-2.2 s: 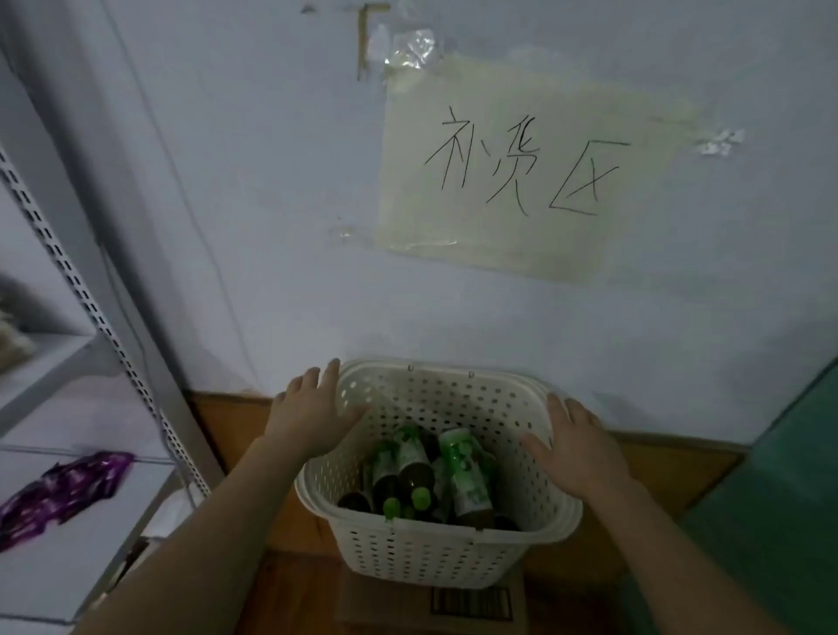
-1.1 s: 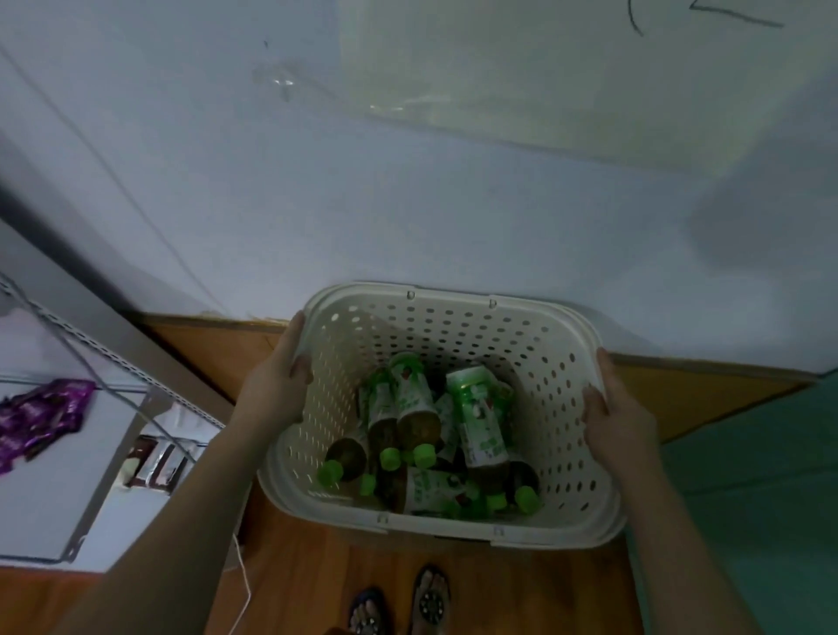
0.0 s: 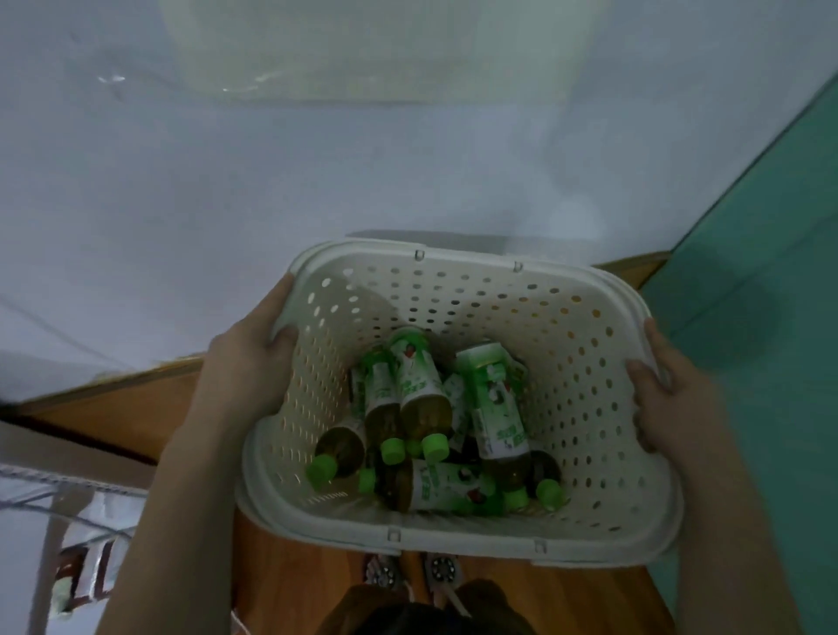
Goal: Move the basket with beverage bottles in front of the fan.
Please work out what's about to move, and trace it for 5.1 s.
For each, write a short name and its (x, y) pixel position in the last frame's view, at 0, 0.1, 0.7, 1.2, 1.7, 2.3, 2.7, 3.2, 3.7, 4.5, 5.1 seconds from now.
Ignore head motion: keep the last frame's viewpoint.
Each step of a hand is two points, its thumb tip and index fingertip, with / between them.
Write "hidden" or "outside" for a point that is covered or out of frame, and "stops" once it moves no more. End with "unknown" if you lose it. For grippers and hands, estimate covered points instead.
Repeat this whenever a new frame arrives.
white perforated plastic basket: (458, 403) (479, 415) outside outside outside hidden hidden hidden hidden hidden hidden
left hand: (287, 321)/(287, 267) (314, 312)/(317, 261) (568, 415)/(593, 362) outside outside unknown

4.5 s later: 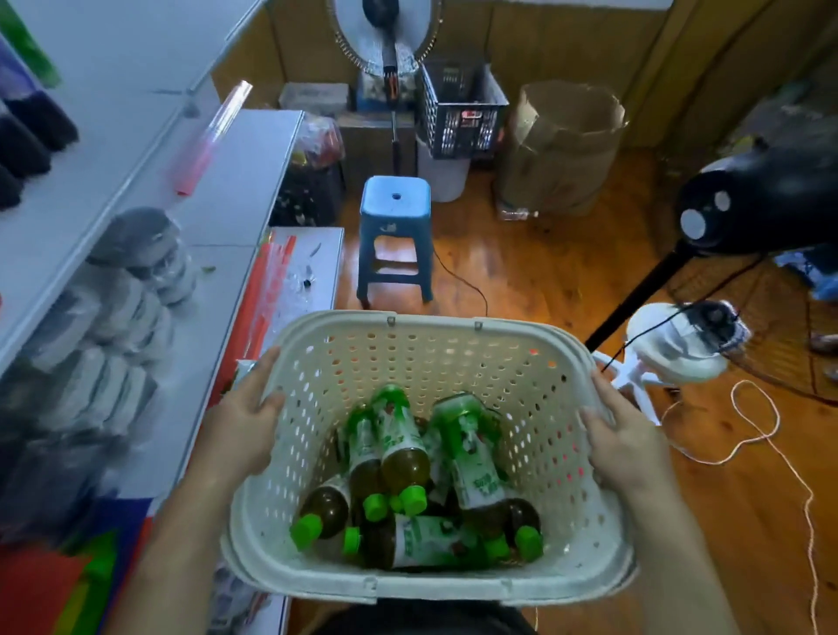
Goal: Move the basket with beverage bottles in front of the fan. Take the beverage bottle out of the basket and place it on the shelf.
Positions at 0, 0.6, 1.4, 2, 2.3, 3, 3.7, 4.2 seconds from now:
white perforated plastic basket: (429, 458) (429, 274) (415, 153) (408, 116) (397, 108) (391, 115) (393, 111) (392, 129)
green tea bottle with green cap: (401, 448) (401, 448) (401, 448) (401, 448) (401, 448) (401, 448) (401, 448) (382, 145)
green tea bottle with green cap: (473, 471) (473, 471) (473, 471) (473, 471) (473, 471) (473, 471) (473, 471) (411, 156)
left hand: (279, 391)/(280, 346) (313, 242)/(311, 207) (335, 133)/(335, 107) (336, 106)/(333, 84) (334, 101)/(332, 84) (337, 111)/(333, 97) (349, 112)/(340, 96) (397, 152)/(380, 150)
right hand: (584, 410)/(591, 370) (543, 245)/(548, 221) (502, 144)/(509, 132) (478, 109)/(482, 97) (464, 103)/(469, 94) (450, 114)/(455, 106) (443, 109)/(456, 99) (410, 161)/(426, 157)

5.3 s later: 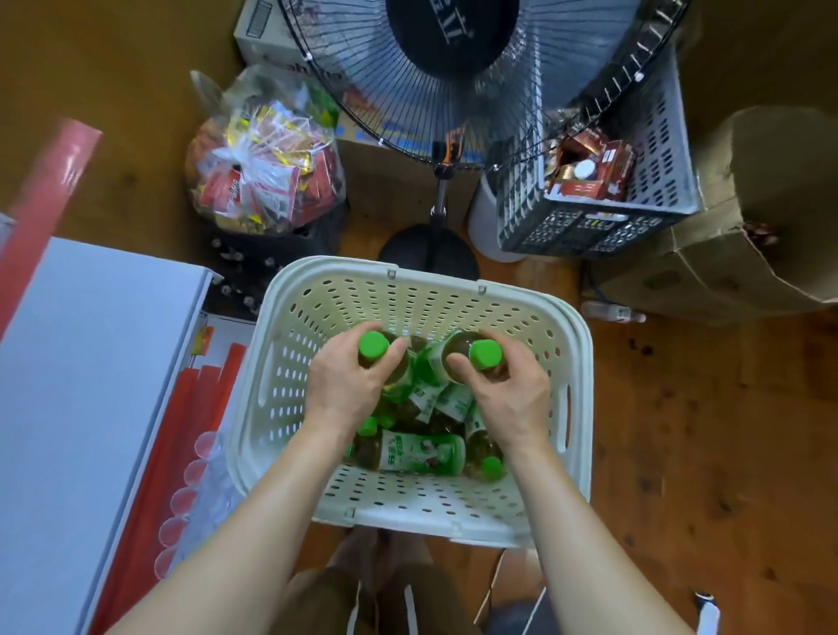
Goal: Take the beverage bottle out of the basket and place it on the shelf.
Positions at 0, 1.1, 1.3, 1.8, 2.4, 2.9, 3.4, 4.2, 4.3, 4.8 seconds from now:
green tea bottle with green cap: (389, 367) (301, 449) (145, 555) hidden hidden hidden hidden hidden hidden hidden
green tea bottle with green cap: (461, 359) (376, 467) (194, 634) hidden hidden hidden hidden hidden hidden hidden
left hand: (403, 343)/(385, 338) (276, 286)/(268, 304) outside/(84, 317) unknown
right hand: (453, 358)/(478, 337) (343, 290)/(374, 308) (181, 291)/(260, 310) unknown

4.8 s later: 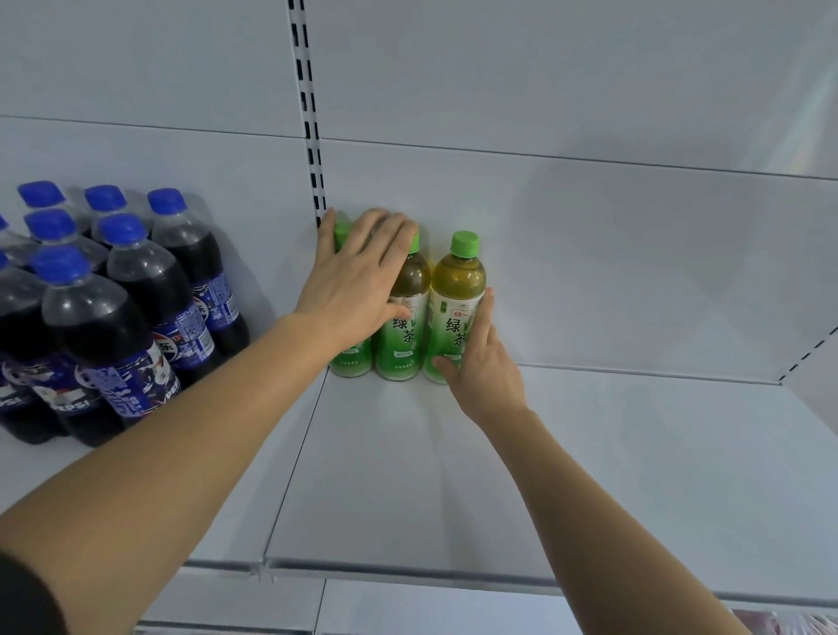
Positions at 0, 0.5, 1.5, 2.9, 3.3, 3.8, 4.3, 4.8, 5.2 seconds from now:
left hand: (410, 316)/(405, 220) (468, 343)/(466, 269) outside outside outside outside outside outside (736, 628)/(691, 575)
right hand: (434, 361)/(490, 292) (488, 370)/(526, 334) outside outside outside outside outside outside outside

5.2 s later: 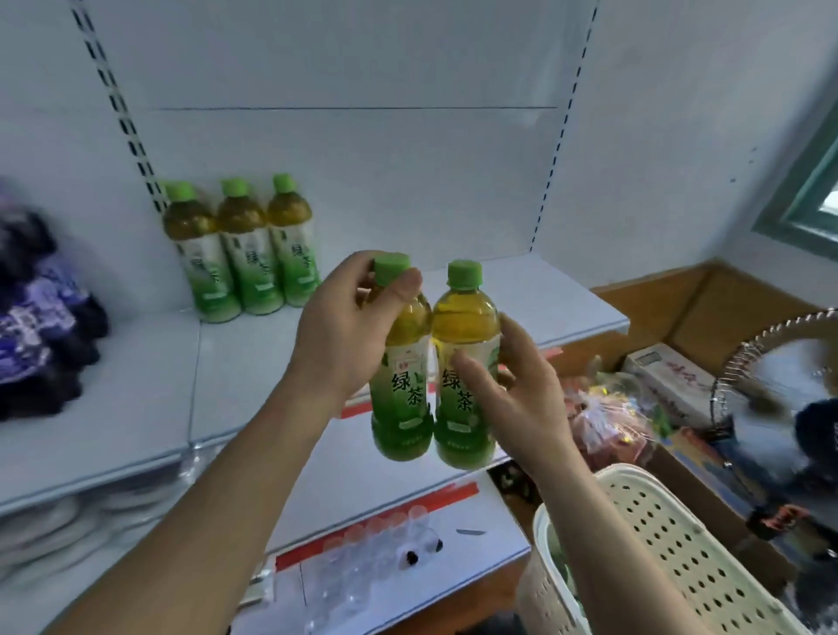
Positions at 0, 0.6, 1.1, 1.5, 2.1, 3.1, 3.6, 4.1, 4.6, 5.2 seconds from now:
green tea bottle with green cap: (398, 360) (229, 300) (227, 296) (241, 277) (328, 248) (336, 228) (334, 224) stops
green tea bottle with green cap: (465, 365) (301, 295) (288, 289) (304, 279) (375, 252) (374, 238) stops
left hand: (416, 271)/(411, 274) (232, 238)/(232, 230) (257, 312)/(204, 257) (275, 292)/(227, 244) (352, 266)/(308, 223) (342, 253)/(329, 178) (336, 247)/(325, 173) (351, 239)/(332, 168) (436, 282)/(418, 237) (657, 471)/(646, 415)
right hand: (456, 359)/(475, 316) (298, 294)/(313, 255) (288, 311)/(309, 254) (305, 301)/(329, 248) (379, 284)/(401, 224) (376, 280)/(397, 223) (374, 275)/(392, 220) (382, 265)/(401, 227) (456, 310)/(484, 278) (688, 508)/(738, 494)

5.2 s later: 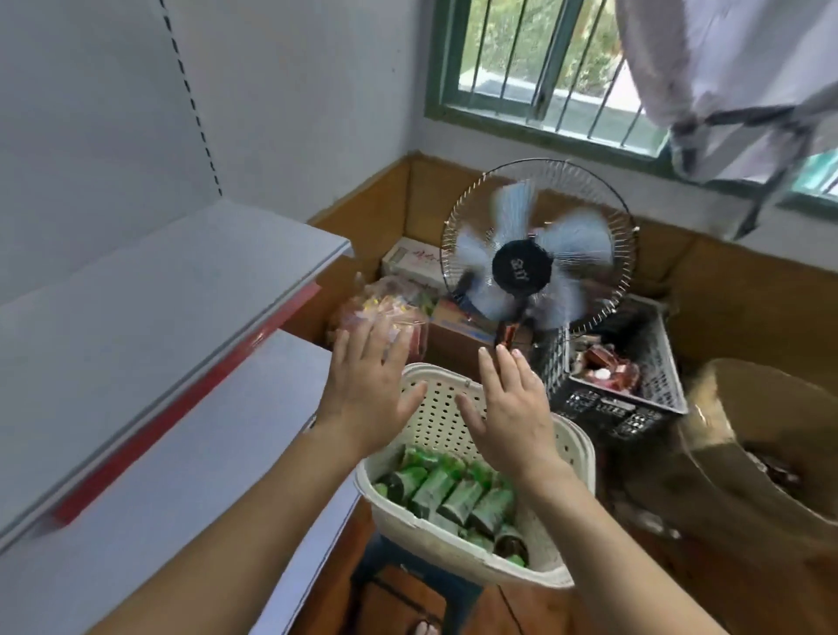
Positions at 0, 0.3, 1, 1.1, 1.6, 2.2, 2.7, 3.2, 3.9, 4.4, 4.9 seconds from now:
green tea bottle with green cap: (402, 483) (402, 483) (402, 483) (408, 483) (411, 483) (440, 437) (456, 409) (392, 393) outside outside outside
green tea bottle with green cap: (452, 528) (452, 528) (452, 528) (439, 528) (436, 533) (481, 459) (502, 408) (447, 373) outside outside outside
left hand: (426, 382)/(403, 333) (466, 422)/(449, 376) (412, 503)/(406, 470) (404, 508)/(405, 478) (408, 501)/(404, 475) (454, 439)/(439, 417) (474, 347)/(461, 362) (387, 299)/(386, 322) outside outside outside
right hand: (459, 393)/(485, 356) (496, 427)/(510, 394) (442, 536)/(449, 495) (433, 541)/(440, 501) (432, 554)/(432, 517) (467, 469)/(481, 440) (493, 381)/(497, 366) (432, 349)/(436, 322) outside/(28, 301) outside outside

